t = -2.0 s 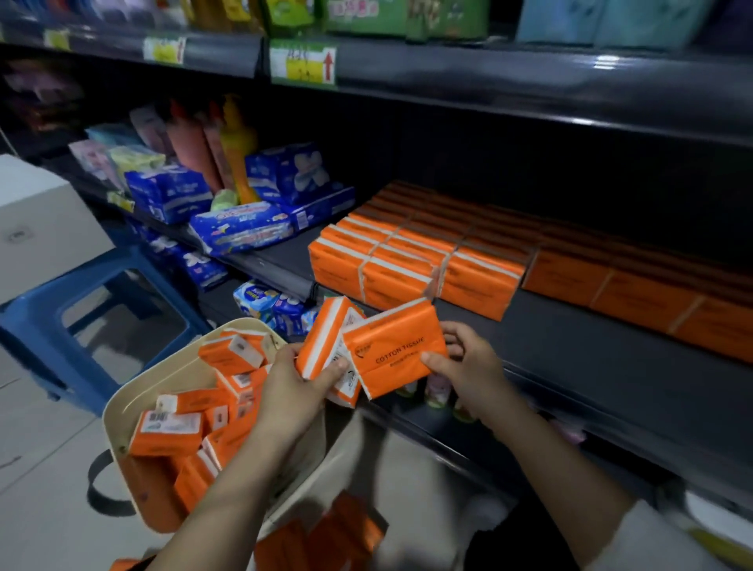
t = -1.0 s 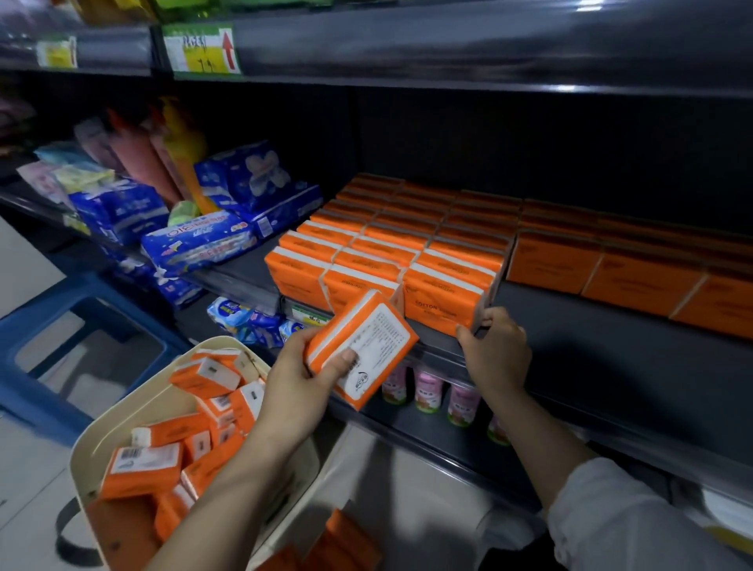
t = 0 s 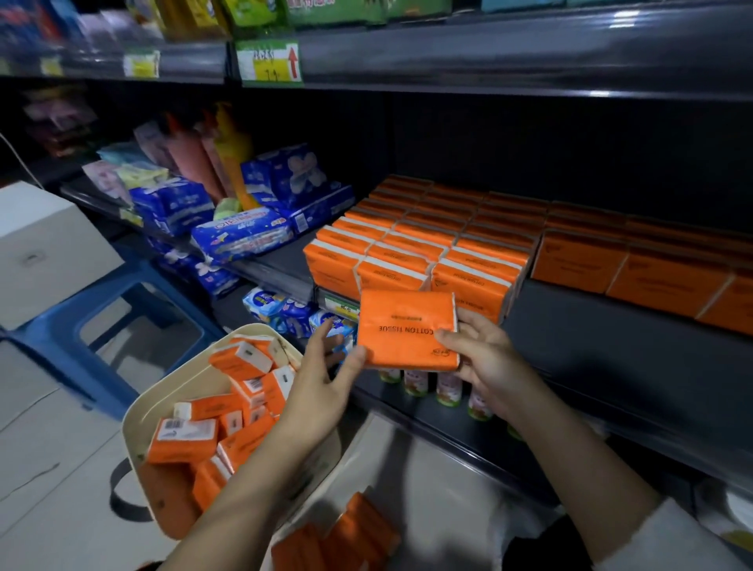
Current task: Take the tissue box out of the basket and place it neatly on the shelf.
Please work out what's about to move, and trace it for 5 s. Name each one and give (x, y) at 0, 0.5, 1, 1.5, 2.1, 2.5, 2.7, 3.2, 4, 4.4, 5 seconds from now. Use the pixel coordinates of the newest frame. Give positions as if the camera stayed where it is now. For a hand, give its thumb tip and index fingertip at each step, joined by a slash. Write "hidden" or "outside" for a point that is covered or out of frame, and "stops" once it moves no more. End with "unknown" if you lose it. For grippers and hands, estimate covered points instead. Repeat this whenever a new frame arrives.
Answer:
orange tissue pack: (407, 331) (396, 391) (455, 309) (453, 302) (456, 309) (466, 313) stops
orange tissue pack: (279, 389) (279, 389) (279, 389) (279, 389) (279, 389) (279, 389) (279, 389) (273, 391) (292, 383) (283, 391) (273, 357)
orange tissue pack: (240, 360) (240, 360) (240, 360) (240, 360) (240, 360) (240, 360) (240, 360) (240, 360) (240, 360) (238, 381) (208, 361)
left hand: (367, 346)/(333, 313) (384, 364)/(385, 349) (398, 312)/(383, 275) (400, 300)/(412, 260) (380, 307)/(382, 263) (262, 413)/(261, 384) (210, 447)/(205, 422) (168, 438)/(156, 415) (208, 381)/(209, 355) (222, 375)/(228, 359) (201, 357)/(181, 366)
right hand: (435, 335)/(438, 309) (411, 374)/(419, 316) (467, 323)/(473, 284) (467, 314)/(463, 276) (460, 325)/(464, 282) (364, 369)/(360, 343) (316, 393)/(311, 361) (261, 402)/(276, 380) (280, 377)/(288, 360) (279, 386)/(285, 375) (272, 350)/(278, 343)

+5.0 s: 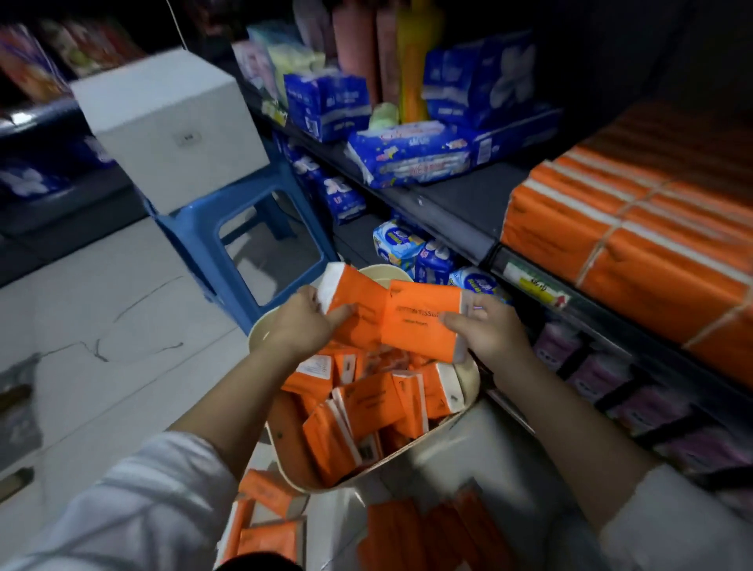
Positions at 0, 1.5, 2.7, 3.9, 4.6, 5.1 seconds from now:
orange tissue pack: (424, 319) outside outside outside outside hidden
orange tissue pack: (354, 305) outside outside outside outside outside
left hand: (354, 301)/(326, 303) outside outside outside (539, 441)/(545, 397) (311, 415)/(309, 385)
right hand: (439, 316)/(445, 309) outside outside outside outside (456, 381)/(463, 363)

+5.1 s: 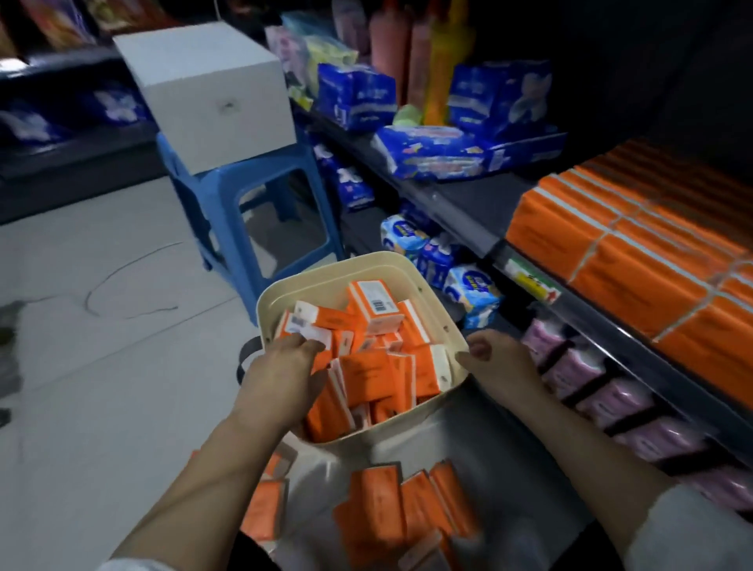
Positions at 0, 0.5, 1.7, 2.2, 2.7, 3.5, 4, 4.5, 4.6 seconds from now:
orange tissue pack: hidden (283, 333) (239, 303) (256, 311) (273, 274) (459, 285) outside outside outside
orange tissue pack: (306, 338) (306, 338) (299, 333) (307, 338) (343, 288) (586, 333) outside outside outside
left hand: (327, 367)/(325, 343) (291, 323)/(289, 304) (237, 300)/(212, 298) (253, 304)/(227, 298) (261, 265)/(240, 243) (573, 365)/(506, 289) outside outside outside
right hand: (456, 354)/(463, 340) (371, 360)/(354, 336) (309, 365)/(321, 322) (325, 355)/(322, 336) (371, 306)/(365, 309) (595, 396)/(572, 359) outside outside outside

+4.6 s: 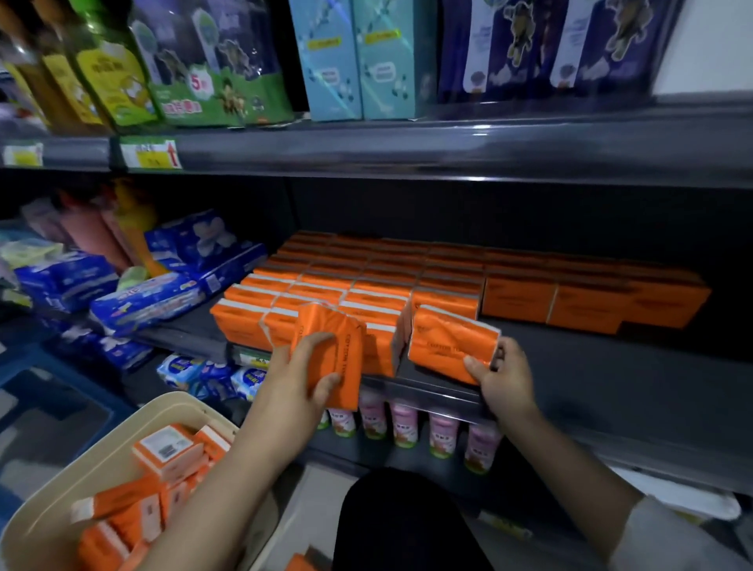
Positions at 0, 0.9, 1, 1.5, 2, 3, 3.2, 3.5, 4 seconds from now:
orange tissue pack: (329, 356) (386, 391) (396, 385) (440, 351) (439, 348) (430, 339) (443, 335) (443, 335) hidden
orange tissue pack: (454, 345) (441, 309) (441, 309) (441, 309) (441, 309) (441, 309) (441, 309) (441, 309) hidden
left hand: (338, 373)/(334, 331) (376, 396)/(363, 360) (389, 392)/(371, 360) (398, 369)/(379, 335) (370, 359)/(373, 321) (291, 407)/(292, 384) (205, 462)/(213, 432) (94, 529)/(92, 491) (53, 540)/(43, 513)
right hand: (463, 358)/(478, 349) (448, 339)/(452, 327) (440, 347)/(442, 330) (452, 363)/(462, 328) (446, 344)/(442, 314) (428, 359)/(422, 322) (379, 381)/(373, 348) (269, 422)/(262, 387) (190, 457)/(195, 431)

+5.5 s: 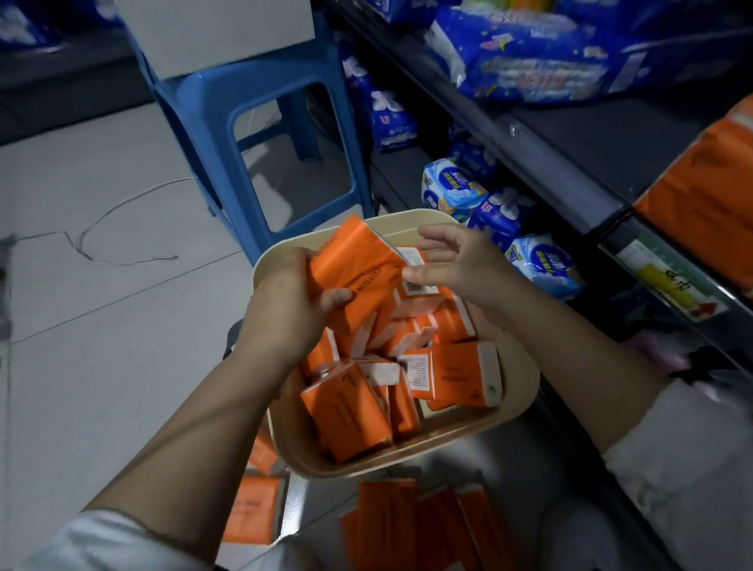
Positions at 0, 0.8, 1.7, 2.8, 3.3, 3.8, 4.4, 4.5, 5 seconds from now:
orange tissue pack: (356, 271) (321, 274) (390, 279) hidden hidden hidden hidden hidden hidden
orange tissue pack: (440, 320) (398, 326) (485, 271) outside outside outside outside outside outside
left hand: (353, 286)/(322, 252) (326, 281)/(288, 262) (480, 306)/(420, 255) unknown
right hand: (401, 275)/(416, 232) (401, 297)/(416, 268) (536, 333)/(522, 322) unknown

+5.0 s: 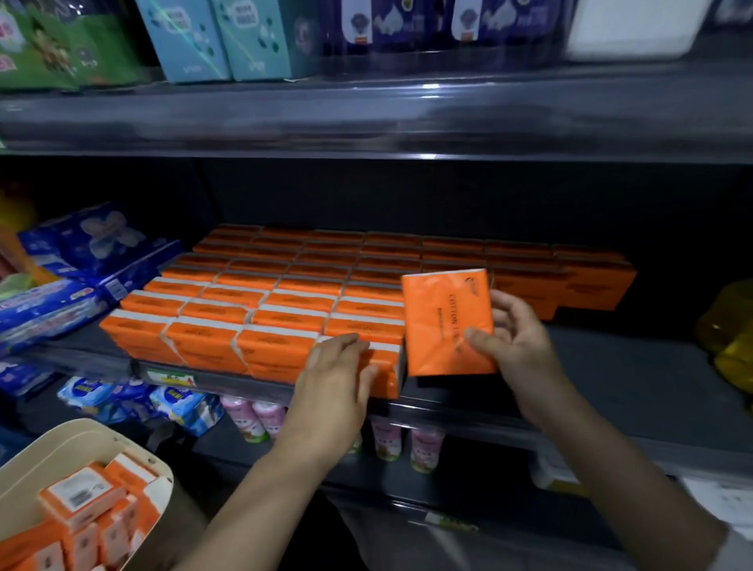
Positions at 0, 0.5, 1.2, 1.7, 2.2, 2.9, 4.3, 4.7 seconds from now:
orange tissue pack: (448, 323) (456, 305) (446, 298) (417, 330) hidden hidden hidden hidden
left hand: (374, 368)/(365, 343) (329, 383)/(354, 342) (337, 429)/(351, 358) (168, 471)/(169, 424) outside outside outside outside
right hand: (461, 332)/(478, 292) (472, 300)/(454, 271) (455, 291)/(448, 259) (287, 355)/(272, 316) (60, 489)/(45, 453) (122, 516)/(126, 494) outside outside

